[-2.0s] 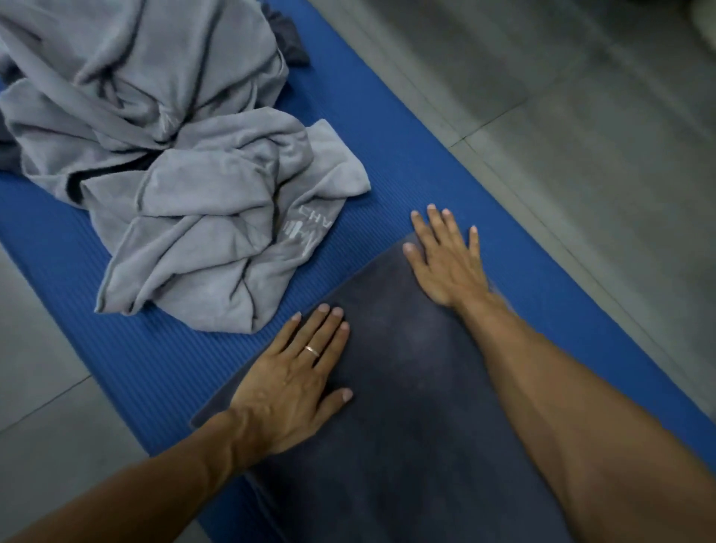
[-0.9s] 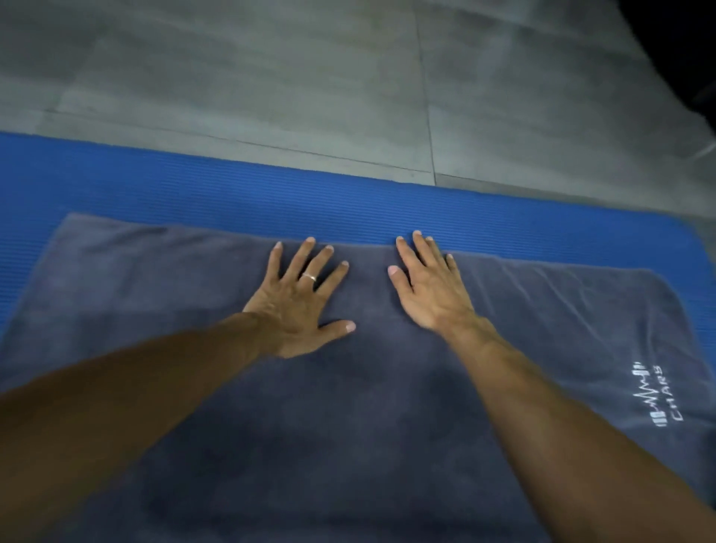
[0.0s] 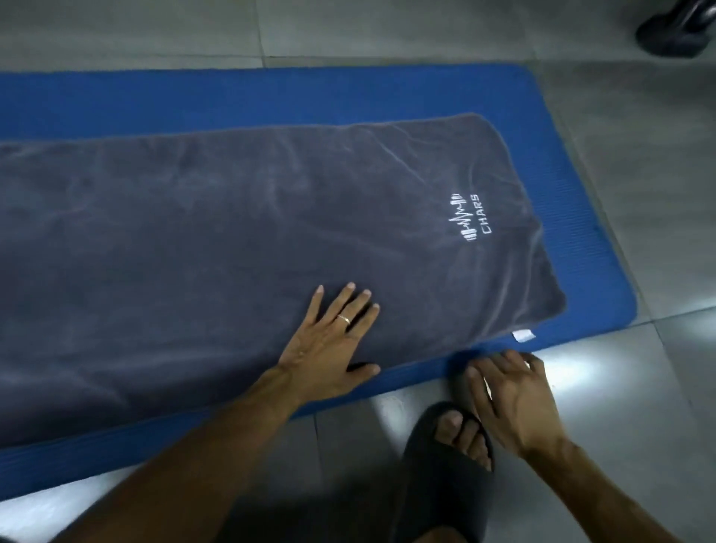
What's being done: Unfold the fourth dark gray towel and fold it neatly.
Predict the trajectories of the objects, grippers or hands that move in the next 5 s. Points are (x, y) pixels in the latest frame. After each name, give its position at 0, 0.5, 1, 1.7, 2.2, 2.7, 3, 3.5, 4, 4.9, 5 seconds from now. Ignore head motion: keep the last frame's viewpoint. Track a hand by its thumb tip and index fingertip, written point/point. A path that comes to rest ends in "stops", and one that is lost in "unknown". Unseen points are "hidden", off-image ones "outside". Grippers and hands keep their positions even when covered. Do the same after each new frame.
dark gray towel with white logo: (218, 263) (218, 263) (218, 263) (218, 263) (240, 267) (225, 280) (227, 272) (196, 274) (145, 286) (80, 281) (80, 281)
left hand: (376, 364)/(372, 305) (432, 321)/(420, 282) (469, 230)/(456, 188) (535, 230)/(570, 212) (485, 219)/(480, 207) (377, 241)/(386, 244) (269, 224)/(279, 229) outside outside outside outside
right hand: (476, 366)/(477, 379) (527, 289)/(543, 270) (487, 185)/(484, 166) (552, 181)/(542, 164) (498, 166)/(491, 133) (460, 133)/(448, 137) (370, 83)/(360, 79) (3, 84)/outside outside (23, 210)/(2, 179) (71, 168)/(66, 137)

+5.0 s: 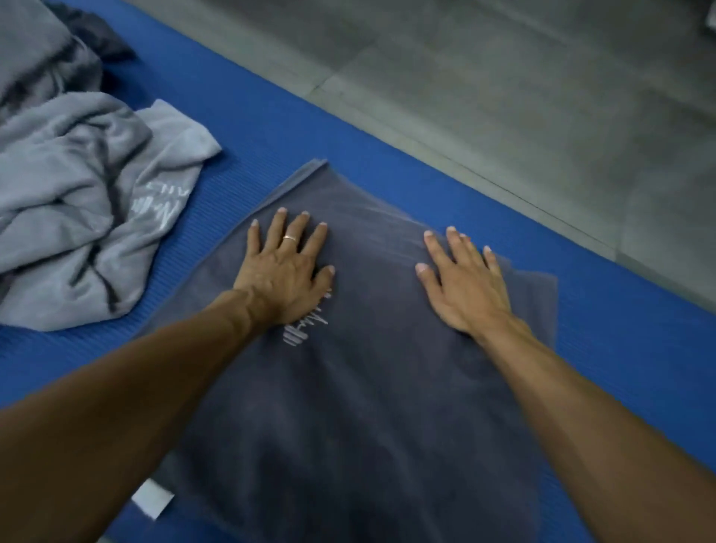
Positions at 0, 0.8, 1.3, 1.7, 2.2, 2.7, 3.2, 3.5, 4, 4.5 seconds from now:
dark gray towel with white logo: (358, 364) (358, 348) (363, 344) (359, 342) (361, 340) (361, 340) (360, 348) (362, 358) (355, 353) (355, 353)
left hand: (329, 265)/(318, 223) (424, 252)/(421, 212) (432, 258)/(422, 212) (431, 256)/(422, 212) (430, 259)/(422, 215) (359, 413)/(372, 356) (283, 450)/(298, 369) (281, 453)/(296, 370) (313, 473)/(327, 388) (328, 476)/(339, 387)
right hand: (421, 263)/(428, 232) (517, 309)/(524, 308) (581, 296)/(585, 301) (546, 297)/(567, 311) (498, 312)/(515, 287) (496, 514)/(515, 478) outside outside outside outside/(591, 539)

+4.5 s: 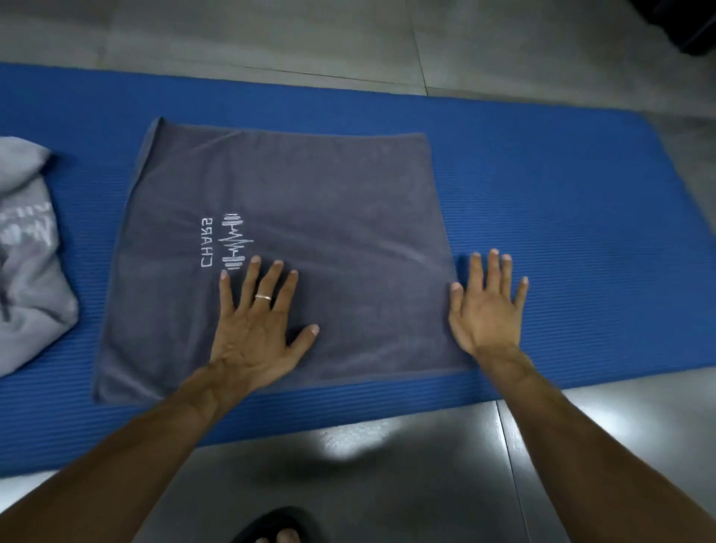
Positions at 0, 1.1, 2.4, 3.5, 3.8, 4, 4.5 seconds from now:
dark gray towel with white logo: (285, 255) (285, 255) (246, 271) (218, 261) stops
left hand: (313, 325)/(288, 276) (352, 255)/(324, 220) (183, 282)/(183, 302) (203, 263)/(153, 244) (231, 272)/(154, 243) (240, 272)/(202, 249) (293, 279)/(226, 246)
right hand: (457, 286)/(477, 264) (435, 153)/(436, 130) (229, 122)/(228, 123) (162, 229)/(138, 209) (165, 147)/(155, 114) (211, 222)/(194, 203) (270, 198)/(247, 168)

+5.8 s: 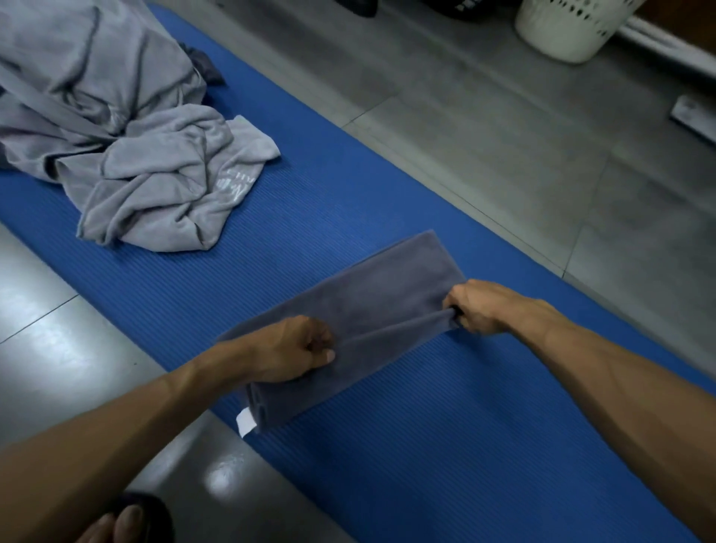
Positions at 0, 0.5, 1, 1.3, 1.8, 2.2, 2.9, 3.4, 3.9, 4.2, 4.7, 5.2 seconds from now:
dark gray towel with white logo: (352, 325) (345, 320) (349, 312) (343, 315) (343, 315) (343, 315) (340, 296) (343, 295) (384, 308) (373, 305) (363, 307) (362, 303)
left hand: (333, 349)/(322, 362) (280, 303)/(270, 305) (336, 321)/(335, 289) (334, 341)/(315, 297) (336, 341)/(313, 292) (303, 339)/(285, 297) (266, 303)/(268, 314) (275, 238)/(313, 295) (355, 318)/(331, 315) (342, 322)/(318, 332) (345, 353)/(361, 335) (336, 386)/(354, 337)
right hand: (463, 316)/(462, 325) (414, 250)/(406, 253) (405, 250)/(400, 246) (332, 310)/(326, 280) (361, 294)/(358, 265) (361, 283)/(362, 248) (253, 387)/(292, 317) (352, 288)/(344, 286) (432, 262)/(427, 261) (411, 260)/(405, 257) (385, 267)/(405, 252) (360, 255)/(358, 226)

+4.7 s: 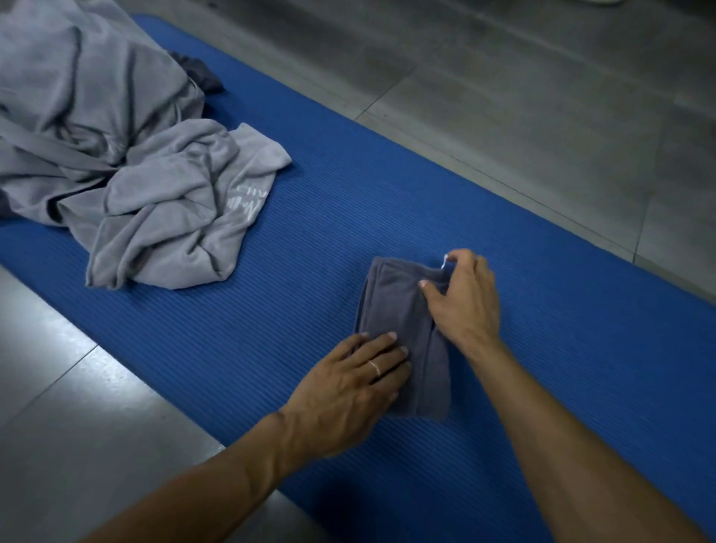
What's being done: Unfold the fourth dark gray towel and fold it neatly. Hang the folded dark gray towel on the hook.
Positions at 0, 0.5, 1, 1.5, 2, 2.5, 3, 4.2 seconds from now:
dark gray towel with white logo: (405, 334) (406, 335) (406, 335) (342, 314) (378, 315) hidden hidden hidden
left hand: (390, 390)/(406, 365) (382, 424)/(396, 365) (398, 425)/(423, 359) (333, 318)/(342, 290) (299, 310)/(301, 301) (399, 363)/(352, 320) unknown
right hand: (423, 279)/(445, 259) (394, 270)/(387, 234) (469, 306)/(444, 263) (381, 316)/(381, 293) (389, 324)/(419, 307) unknown

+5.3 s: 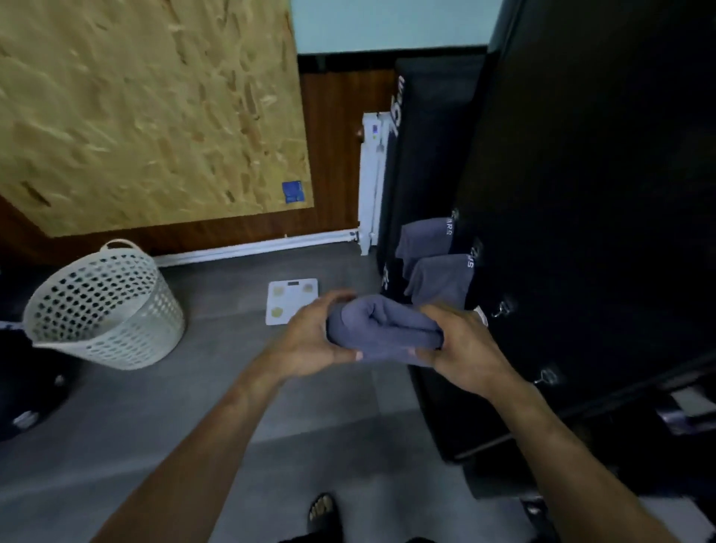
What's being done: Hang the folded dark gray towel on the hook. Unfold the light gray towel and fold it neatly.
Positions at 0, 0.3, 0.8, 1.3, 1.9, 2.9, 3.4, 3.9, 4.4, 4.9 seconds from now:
dark gray towel with white logo: (384, 330) (408, 318) (449, 346) (469, 326) (469, 326) (466, 325) (464, 338) (464, 338) (464, 338) hidden
left hand: (366, 354)/(357, 298) (402, 326)/(393, 304) (437, 325)/(464, 312) (485, 304)/(489, 307) (486, 307)/(485, 310) (480, 307)/(481, 312) (416, 272)/(419, 267) (371, 329)/(358, 316) (337, 515)/(309, 500) outside
right hand: (418, 347)/(426, 336) (405, 309)/(421, 288) (452, 329)/(457, 317) (501, 330)/(506, 326) (495, 330)/(495, 324) (489, 317)/(500, 320) (443, 249)/(454, 239) (377, 277)/(373, 258) (308, 446)/(286, 412) outside

